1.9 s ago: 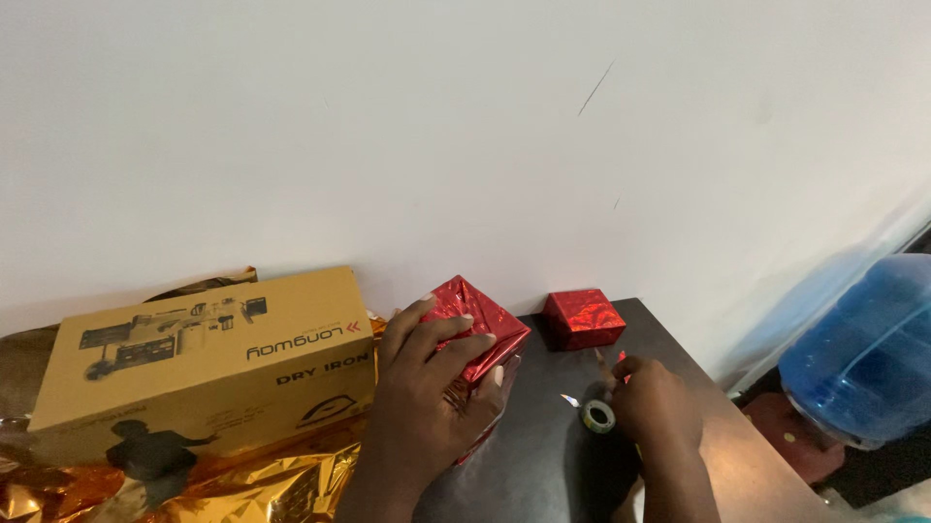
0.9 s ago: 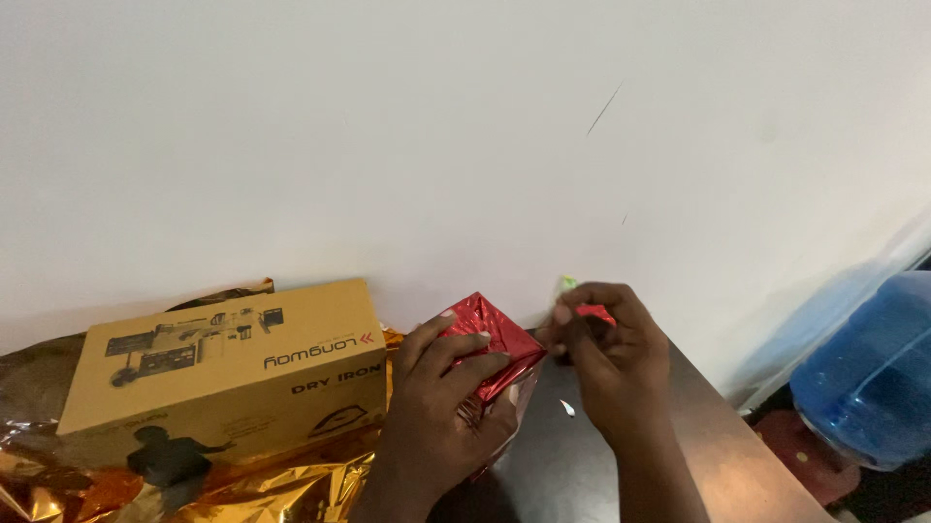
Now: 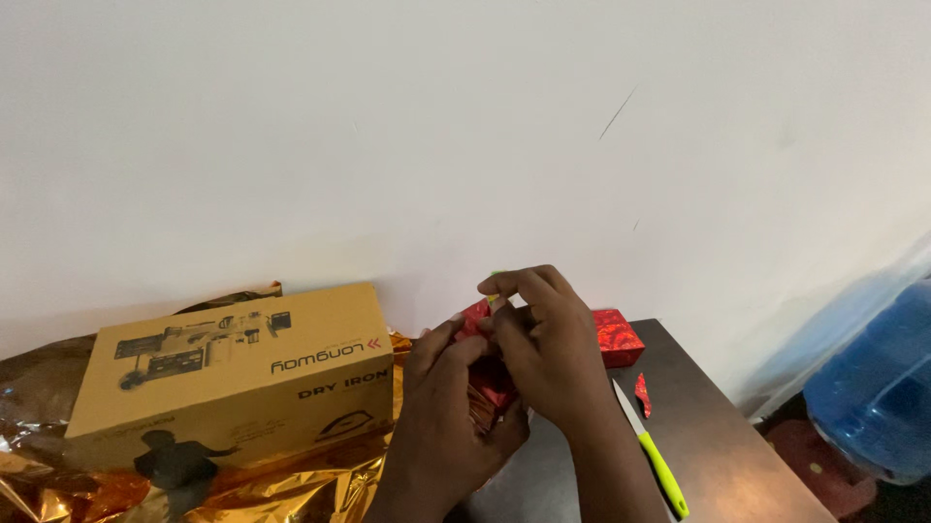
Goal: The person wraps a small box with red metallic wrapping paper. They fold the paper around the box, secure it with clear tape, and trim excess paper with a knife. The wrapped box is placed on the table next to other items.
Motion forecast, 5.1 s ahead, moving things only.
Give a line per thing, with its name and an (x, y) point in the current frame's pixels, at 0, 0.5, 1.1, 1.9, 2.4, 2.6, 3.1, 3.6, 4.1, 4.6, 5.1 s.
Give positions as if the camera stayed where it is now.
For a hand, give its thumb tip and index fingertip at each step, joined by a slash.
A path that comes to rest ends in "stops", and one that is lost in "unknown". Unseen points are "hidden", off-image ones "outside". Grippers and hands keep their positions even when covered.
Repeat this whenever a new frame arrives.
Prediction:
small tape roll with green and yellow core: (496, 301) (498, 294) (487, 299) (474, 303) (473, 304) (472, 295) (469, 303) (469, 310) (485, 312) (493, 306) (490, 304)
left hand: (519, 412)/(487, 344) (499, 412)/(465, 332) (456, 324)/(453, 280) (470, 297)/(476, 274) (475, 315)/(466, 288) (463, 298)/(454, 269) (451, 320)/(459, 293) (446, 318)/(462, 300) (473, 333)/(470, 311) (476, 325)/(479, 310) (473, 319)/(471, 305)
right hand: (500, 312)/(485, 292) (496, 316)/(484, 297) (473, 324)/(493, 280) (479, 331)/(504, 273) (490, 313)/(504, 283) (480, 320)/(494, 291) (472, 324)/(481, 287) (488, 322)/(481, 293) (491, 328)/(487, 288) (495, 328)/(493, 273) (495, 319)/(496, 280)

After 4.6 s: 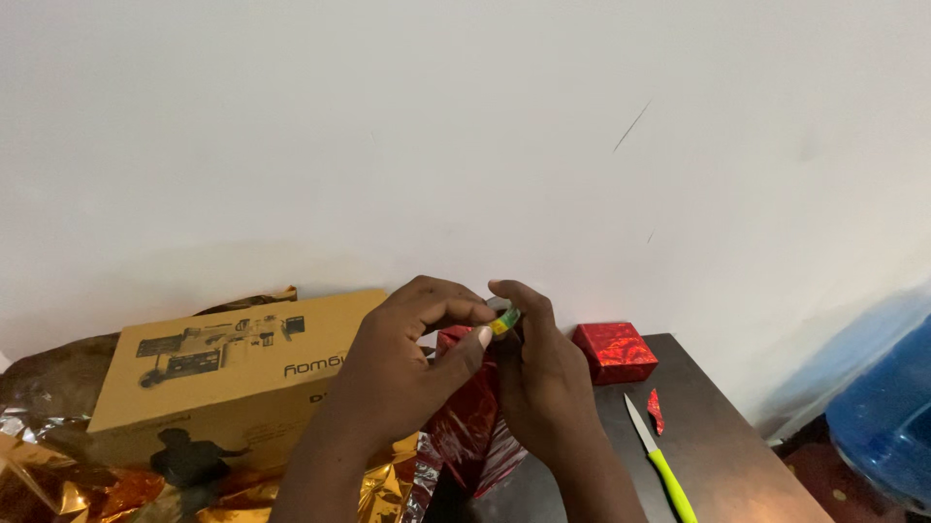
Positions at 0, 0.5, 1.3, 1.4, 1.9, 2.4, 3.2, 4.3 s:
small tape roll with green and yellow core: (502, 320) (498, 317) (490, 306) (489, 305) (488, 309) (483, 319) stops
left hand: (484, 339)/(486, 323) (479, 332)/(479, 318) (477, 321)/(479, 308) (474, 318)/(477, 302) (465, 322)/(480, 306) (467, 337)/(469, 316) (465, 342)/(475, 324) (468, 336)/(471, 324)
right hand: (503, 341)/(502, 286) (504, 332)/(505, 293) (497, 317)/(497, 290) (496, 315)/(497, 286) (501, 317)/(491, 283) (490, 319)/(477, 296) (481, 316)/(479, 305) (479, 309)/(479, 312)

